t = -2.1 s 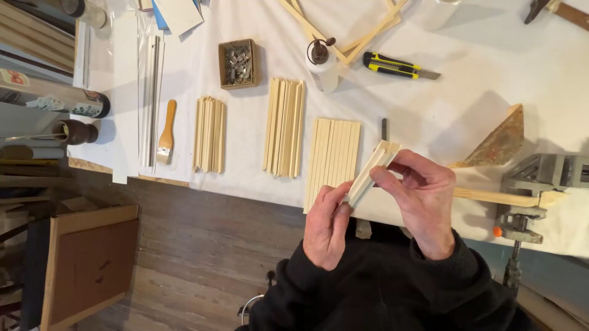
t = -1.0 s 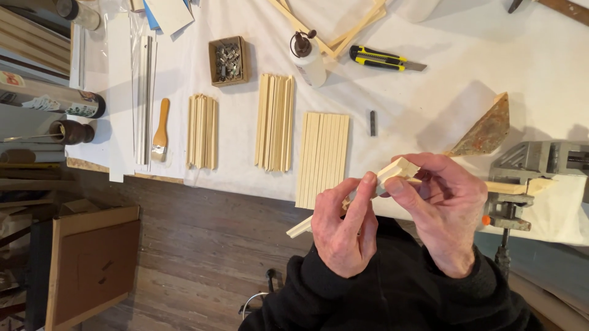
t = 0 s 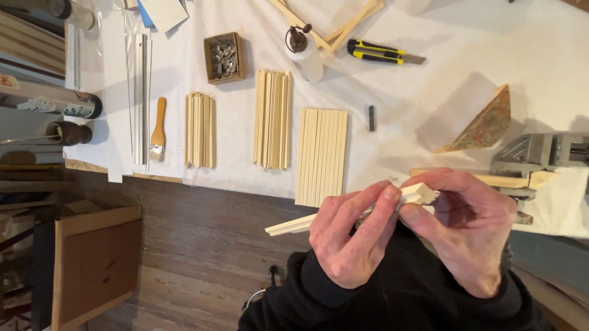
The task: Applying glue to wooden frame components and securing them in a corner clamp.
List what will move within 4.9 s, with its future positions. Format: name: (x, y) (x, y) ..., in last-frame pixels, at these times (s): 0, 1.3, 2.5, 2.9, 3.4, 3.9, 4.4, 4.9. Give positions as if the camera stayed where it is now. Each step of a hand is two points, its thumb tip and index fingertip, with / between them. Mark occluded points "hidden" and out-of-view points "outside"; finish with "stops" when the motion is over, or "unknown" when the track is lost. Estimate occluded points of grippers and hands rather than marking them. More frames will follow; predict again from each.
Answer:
long wooden frame strip: (346, 211) (344, 210) (330, 211) (319, 213) (273, 221) (223, 257) (233, 280) (292, 240)
short wooden frame strip: (361, 212) (363, 213) (348, 211) (335, 214) (290, 226) (245, 256) (244, 274) (297, 244)
left hand: (398, 204)/(392, 186) (390, 214)/(384, 182) (384, 193)/(377, 175) (370, 198)/(376, 170) (345, 228)/(362, 198) (295, 251)/(299, 225) (267, 255)/(247, 239) (300, 252)/(290, 226)
right hand: (405, 207)/(416, 182) (407, 213)/(404, 177) (407, 189)/(434, 168) (405, 199)/(409, 193) (413, 216)/(395, 200) (376, 230)/(367, 225) (314, 237)/(309, 221) (310, 229)/(300, 228)

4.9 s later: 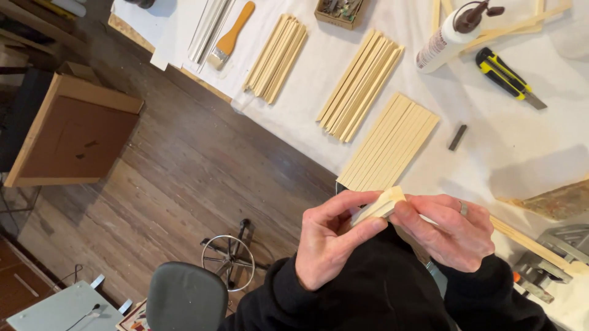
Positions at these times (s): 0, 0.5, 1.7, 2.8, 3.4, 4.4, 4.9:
long wooden frame strip: (373, 207) (356, 210) (314, 221) (308, 219) (299, 223) (281, 204) (274, 215)
short wooden frame strip: (377, 213) (366, 213) (323, 221) (316, 220) (313, 216) (288, 203) (286, 208)
white glue bottle: (451, 39) (451, 39) (451, 39) (451, 39) (451, 39) (451, 39) (451, 64)
left hand: (378, 223)/(378, 192) (368, 225)/(362, 193) (329, 226)/(315, 201) (321, 228)/(308, 202) (323, 216)/(306, 198) (294, 205)/(281, 187) (298, 206)/(286, 185)
right hand: (393, 206)/(397, 200) (394, 205)/(395, 195) (342, 208)/(339, 197) (338, 207)/(334, 200) (344, 195)/(339, 188) (444, 91)/(414, 87) (484, 51)/(456, 36)

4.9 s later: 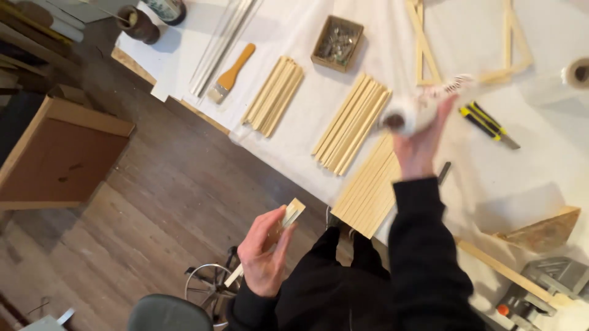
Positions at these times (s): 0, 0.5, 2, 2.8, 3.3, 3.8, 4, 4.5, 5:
long wooden frame strip: (269, 234) (269, 252) (309, 248) (311, 250) (274, 250) (279, 238) (299, 228) (443, 306) outside
short wooden frame strip: (281, 228) (283, 251) (324, 256) (326, 257) (288, 254) (291, 242) (312, 234) (456, 322) outside
white glue bottle: (428, 106) hidden (515, 223) (515, 209) (457, 95) (443, 89) stops
left hand: (292, 226)/(282, 206) (313, 234)/(304, 212) (364, 259)/(369, 233) (364, 263)/(371, 237) (322, 248)/(321, 226) (322, 238)/(321, 213) (343, 237)/(344, 213) outside/(509, 326) outside
right hand: (455, 97)/(432, 82) (534, 159)/(555, 127) (585, 244)/(546, 195) (578, 240)/(547, 183) (440, 115)/(451, 86) (417, 108)/(413, 104) (405, 167)/(395, 148) outside outside

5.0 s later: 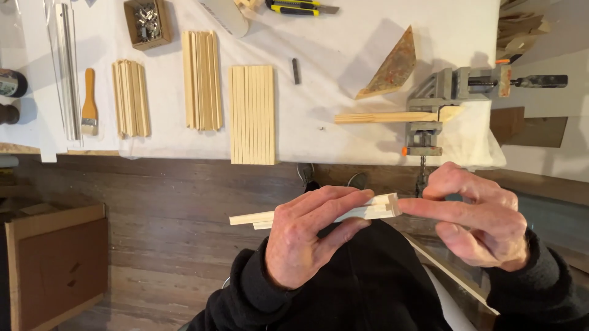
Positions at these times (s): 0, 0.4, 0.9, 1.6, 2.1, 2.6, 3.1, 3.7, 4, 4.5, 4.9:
long wooden frame strip: (311, 211) (318, 218) (314, 219) (311, 217) (310, 214) (315, 213) (315, 212) (321, 213) (323, 216) (331, 222) (320, 221)
short wooden frame strip: (327, 218) (335, 226) (332, 227) (328, 223) (327, 220) (331, 218) (331, 218) (337, 219) (338, 222) (348, 229) (337, 223)
left hand: (365, 226)/(367, 190) (371, 234)/(374, 198) (369, 235)/(371, 199) (369, 228)/(370, 193) (366, 222)/(367, 186) (372, 223)/(373, 188) (371, 221)/(372, 185) (373, 224)/(373, 188) (374, 225)/(375, 189) (382, 235)/(384, 199) (373, 219)/(373, 190)
right hand: (436, 219)/(412, 200) (440, 211)/(415, 191) (442, 224)/(419, 201) (450, 228)/(426, 200) (417, 245)/(403, 217) (443, 221)/(426, 188) (436, 232)/(419, 194) (462, 233)/(448, 192) (454, 254)/(439, 213) (477, 254)/(453, 217) (511, 214)/(445, 193)

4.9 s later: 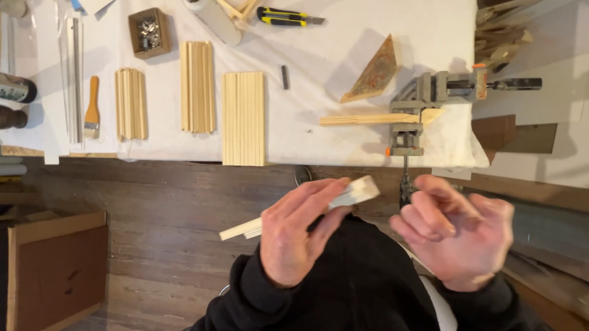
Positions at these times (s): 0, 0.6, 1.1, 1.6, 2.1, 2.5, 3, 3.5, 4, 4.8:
long wooden frame strip: (296, 211) (278, 223) (268, 219) (284, 228) (397, 214) (440, 211) (433, 205) (404, 196) (385, 183) (415, 170)
short wooden frame strip: (313, 212) (275, 238) (272, 231) (294, 227) (371, 220) (401, 220) (400, 213) (393, 205) (380, 196) (410, 193)
left hand: (348, 208)/(346, 179) (304, 221)/(302, 196) (300, 219)/(300, 196) (329, 231)/(333, 208) (441, 225)/(451, 202) (482, 222)/(496, 196) (478, 221)/(499, 194) (461, 219)/(479, 196) (430, 216)/(465, 195) (447, 240)/(462, 230)
right hand: (485, 201)/(419, 182) (384, 171)/(376, 161) (369, 198)/(350, 199) (390, 239)/(391, 244) (499, 208)/(492, 215) (549, 194)/(542, 188) (556, 207)/(549, 212) (552, 220)/(548, 226) (570, 205)/(568, 209) (451, 189)/(432, 146)

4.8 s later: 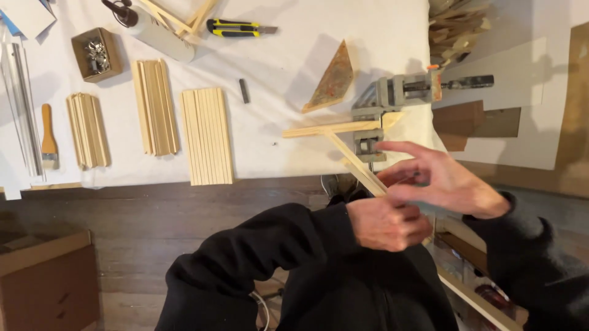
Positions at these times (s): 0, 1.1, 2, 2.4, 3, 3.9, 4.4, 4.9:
long wooden frame strip: (364, 172) (390, 66) (385, 68) (384, 66) (382, 62) (380, 55) stops
short wooden frame strip: (373, 188) (344, 128) (343, 132) (343, 132) (343, 132) (343, 132) (336, 132) (331, 125)
stained triangular board: (333, 80) (333, 80) (339, 76) (371, 82) (378, 87) (375, 89) (360, 96) (358, 89)
left hand: (403, 235)/(416, 224) (348, 122)/(356, 111) (327, 86)/(327, 67) (356, 90)/(360, 68) (368, 93)/(372, 71) (340, 128)/(338, 94) (307, 137)/(319, 121) (311, 133)/(323, 120)
right hand: (396, 189)/(377, 148) (390, 56)/(400, 43) (384, 59)/(391, 42) (384, 57)/(389, 40) (389, 52)/(387, 37) (375, 92)/(367, 70) (365, 118)/(346, 99) (359, 114)/(362, 101)

